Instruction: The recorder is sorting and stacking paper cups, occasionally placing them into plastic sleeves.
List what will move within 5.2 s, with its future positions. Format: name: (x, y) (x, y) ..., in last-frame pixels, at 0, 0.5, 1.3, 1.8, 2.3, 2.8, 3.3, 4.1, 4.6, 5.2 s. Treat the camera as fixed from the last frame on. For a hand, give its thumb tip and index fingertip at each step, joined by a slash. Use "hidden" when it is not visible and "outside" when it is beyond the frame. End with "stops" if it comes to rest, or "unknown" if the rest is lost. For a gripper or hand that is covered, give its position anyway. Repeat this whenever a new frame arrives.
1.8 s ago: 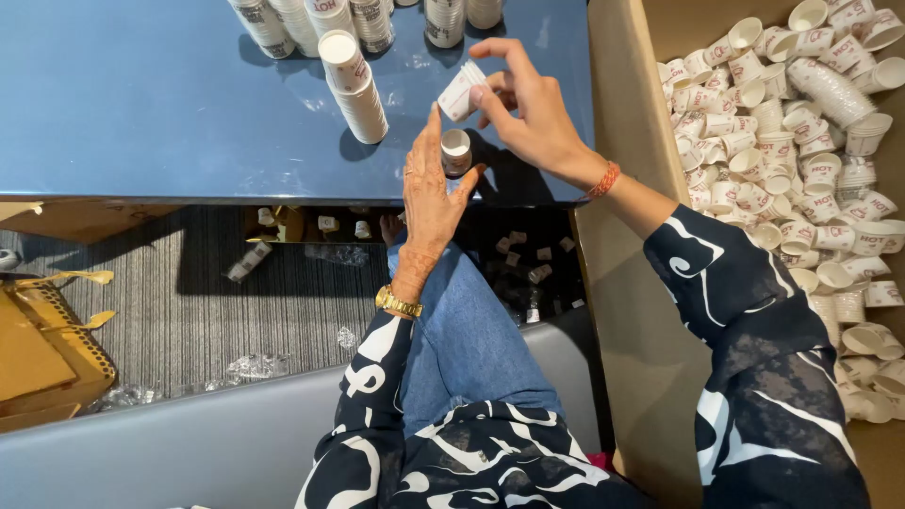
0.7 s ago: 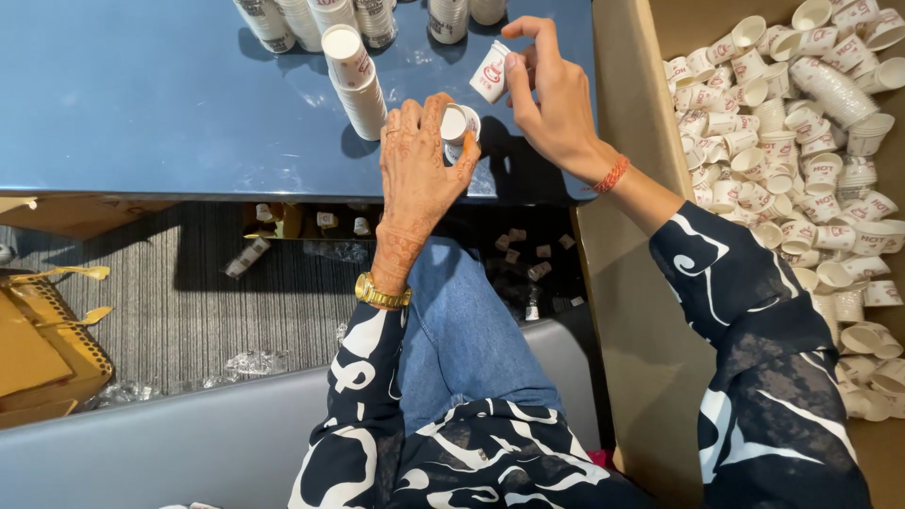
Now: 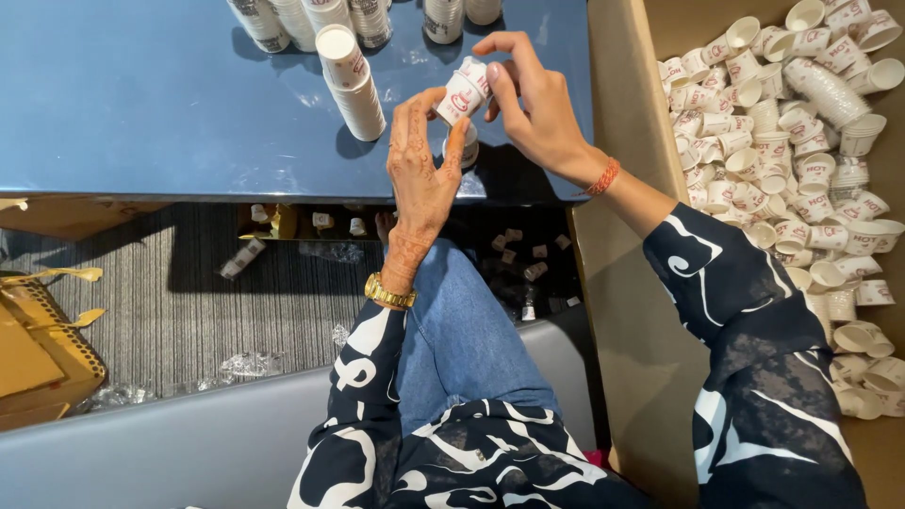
small bunch of white paper cups: (474, 81) (489, 71) (478, 113) (478, 125) hidden hidden hidden hidden hidden hidden
handful of white paper cups: hidden hidden hidden hidden hidden hidden hidden (714, 133) (722, 123) (738, 132)
left hand: (466, 123)/(443, 92) (475, 141)/(471, 97) (474, 150)/(449, 94) (474, 153)/(476, 98) (503, 138)/(469, 108) (505, 143)/(467, 122) stops
right hand: (492, 70)/(481, 50) (501, 55)/(499, 42) (471, 128)/(477, 92) (463, 146)/(487, 111) (712, 52)/(750, 23) (698, 125)/(766, 88) (679, 160)/(720, 108) (689, 161)/(731, 107) (710, 141)/(747, 104) (719, 149)/(757, 119)

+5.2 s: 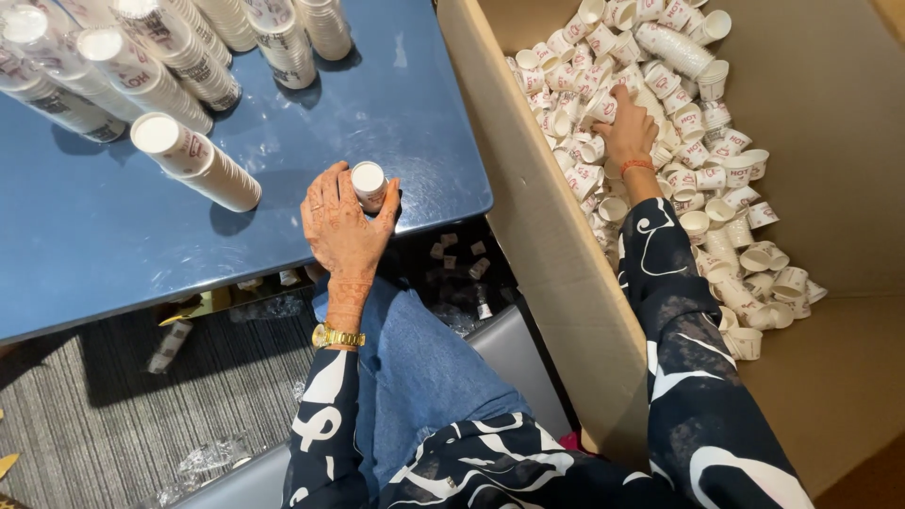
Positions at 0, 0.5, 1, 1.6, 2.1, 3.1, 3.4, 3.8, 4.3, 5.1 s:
handful of white paper cups: (604, 109) (604, 38) (385, 104) (373, 157) (384, 150) (378, 122) (382, 133) (392, 113) (410, 108) (366, 143)
white paper cup with red print: hidden hidden hidden hidden hidden (340, 164) (348, 165) (298, 161) (347, 160) hidden
white paper cup with red print: hidden hidden hidden hidden hidden hidden hidden (379, 143) (413, 176) (413, 176)
left hand: (395, 183)/(351, 174) (381, 173)/(329, 154) (390, 184)/(292, 146) (327, 152)/(295, 123) (354, 157)/(323, 117) (369, 173)/(324, 138) (361, 181)/(327, 149) (321, 181)/(270, 149) (369, 171)/(331, 151) (309, 207)/(333, 189)
right hand: (594, 128)/(615, 95) (586, 59)/(611, 19) (380, 122)/(365, 75) (378, 168)/(344, 125) (372, 152)/(338, 107) (351, 150)/(363, 127) (353, 170)/(362, 139) (377, 140)/(396, 110) (395, 133)/(405, 90) (369, 168)/(360, 118)

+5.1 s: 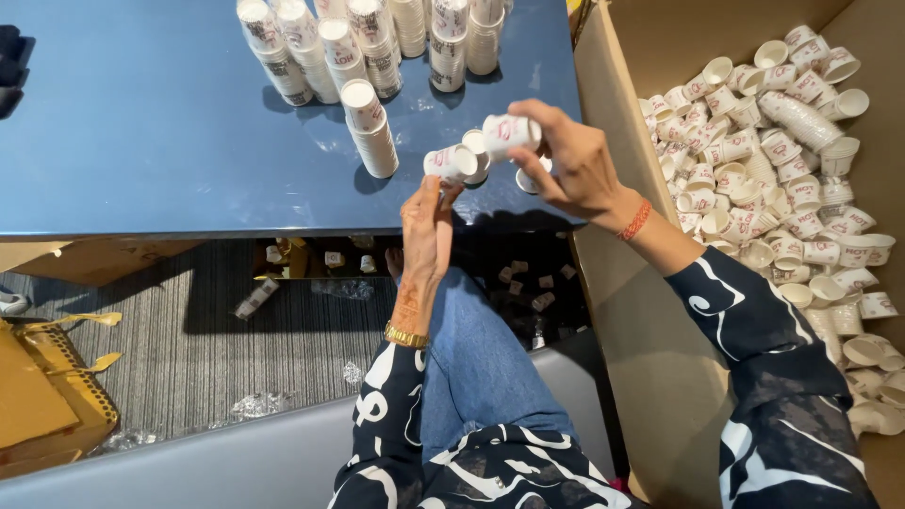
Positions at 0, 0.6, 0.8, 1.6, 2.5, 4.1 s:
handful of white paper cups: (511, 136) (453, 139) (473, 151) hidden hidden hidden
white paper cup with red print: (530, 177) (530, 177) (530, 177) (517, 133) (490, 138) hidden
handful of white paper cups: hidden hidden hidden hidden (830, 143) (617, 72)
left hand: (435, 183)/(458, 174) (474, 156)/(441, 124) (491, 162)/(459, 141) (495, 176)/(471, 148) (520, 166)/(487, 131) (508, 169)/(457, 130)
right hand: (505, 158)/(513, 113) (502, 176)/(474, 115) (545, 141)/(520, 68) (516, 153)/(534, 118) (789, 157)/(836, 120) (611, 90)/(607, 80)

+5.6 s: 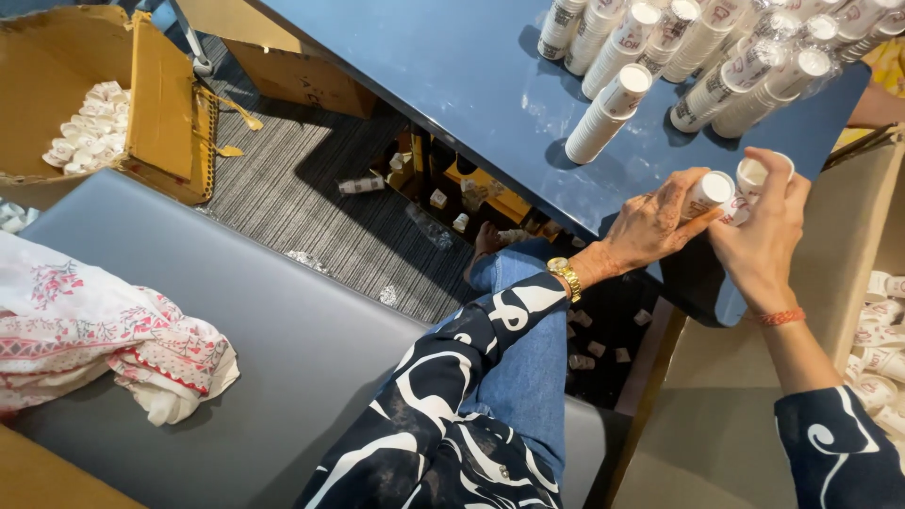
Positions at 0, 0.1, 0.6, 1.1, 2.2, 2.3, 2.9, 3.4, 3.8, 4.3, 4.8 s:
handful of white paper cups: (745, 191) (744, 189) (745, 196) (763, 192) (756, 195) (753, 192) (790, 179) (808, 178) (779, 178) (784, 184) (775, 190)
white paper cup with red print: hidden hidden hidden hidden hidden hidden (708, 180) (700, 166) (689, 190) (698, 181) hidden
left hand: (714, 216)/(698, 165) (710, 215)/(693, 164) (691, 224)/(683, 179) (682, 218)/(669, 179) (702, 230)/(721, 178) (700, 229)/(725, 176) (700, 205)/(709, 161) (702, 193)/(693, 148) (702, 209)/(708, 174) (715, 200)/(702, 159) (694, 162)/(680, 135)
right hand: (710, 208)/(753, 164) (701, 211)/(743, 162) (698, 213)/(748, 169) (722, 202)/(782, 164) (700, 202)/(780, 157) (705, 205)/(790, 155) (751, 190)/(839, 150) (772, 196)/(831, 173) (747, 189)/(816, 142) (750, 193)/(818, 149) (735, 196)/(806, 153)

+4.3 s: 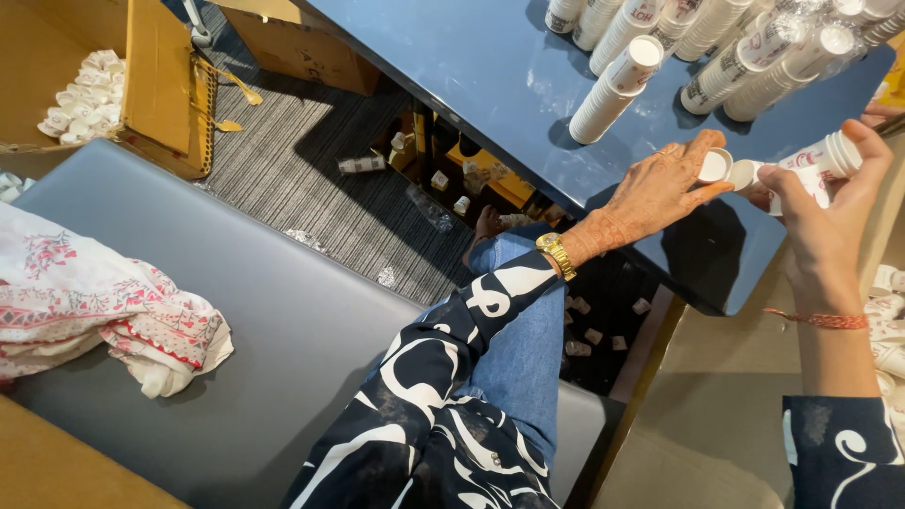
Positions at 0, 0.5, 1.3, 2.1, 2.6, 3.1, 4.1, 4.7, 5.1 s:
handful of white paper cups: (803, 171) (794, 177) (735, 197) (774, 188) (761, 190) (842, 147) (782, 187) (756, 187) (797, 180)
white paper cup with red print: hidden (689, 137) (701, 136) (703, 133) (724, 139) (713, 170) hidden hidden hidden
white paper cup with red print: hidden hidden hidden hidden hidden (853, 115) (687, 160) (688, 167) (690, 178)
left hand: (729, 186)/(717, 143) (710, 145)/(697, 116) (730, 153)/(708, 112) (726, 149)/(702, 107) (743, 151)/(719, 110) (724, 199)/(729, 147) (697, 165)/(688, 129) (713, 185)/(701, 160) (706, 207)/(693, 174)
right hand: (767, 180)/(842, 134) (750, 183)/(829, 138) (699, 216)/(744, 154) (726, 192)/(781, 152) (746, 171)/(735, 166) (865, 156)/(854, 151) (765, 173)/(766, 150) (754, 171)/(751, 158) (797, 156)/(811, 152)

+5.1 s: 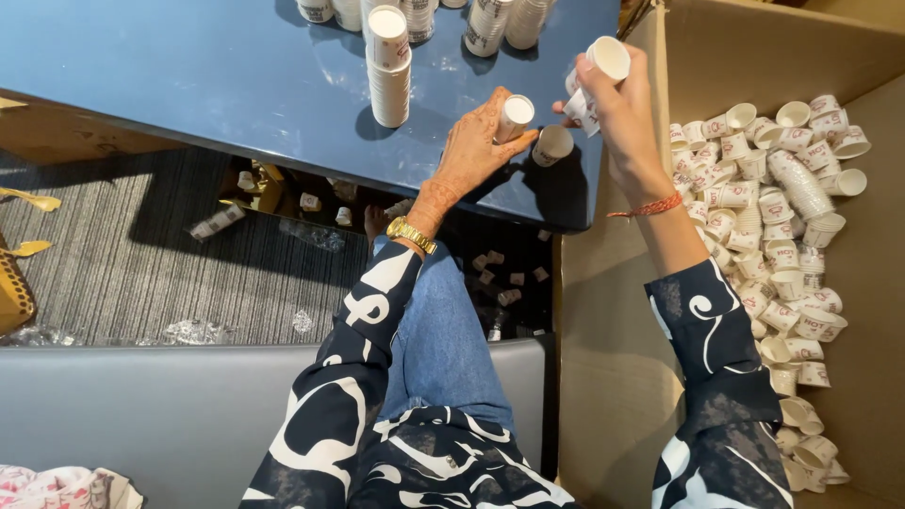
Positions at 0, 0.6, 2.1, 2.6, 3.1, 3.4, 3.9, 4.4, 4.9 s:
handful of white paper cups: (597, 82) (571, 92) (619, 63) (612, 69) (572, 84) (574, 77) (557, 112) (561, 105) (571, 102)
white paper cup with red print: (552, 146) hidden hidden (519, 91) (505, 75) (513, 85) (519, 96) (519, 96) hidden
left hand: (539, 135)/(516, 109) (557, 149)/(564, 90) (555, 171)/(573, 143) (535, 125)/(520, 70) (524, 84)/(495, 50) (530, 102)/(500, 68) (526, 123)/(504, 75) (518, 139)/(491, 67) (545, 109)/(555, 66)
right hand: (585, 61)/(598, 52) (582, 63)/(567, 57) (599, 50)/(622, 38) (586, 58)/(616, 46) (542, 78)/(572, 46) (550, 83)/(577, 33) (531, 117)/(557, 94) (537, 115)/(559, 96) (557, 121)/(573, 87)

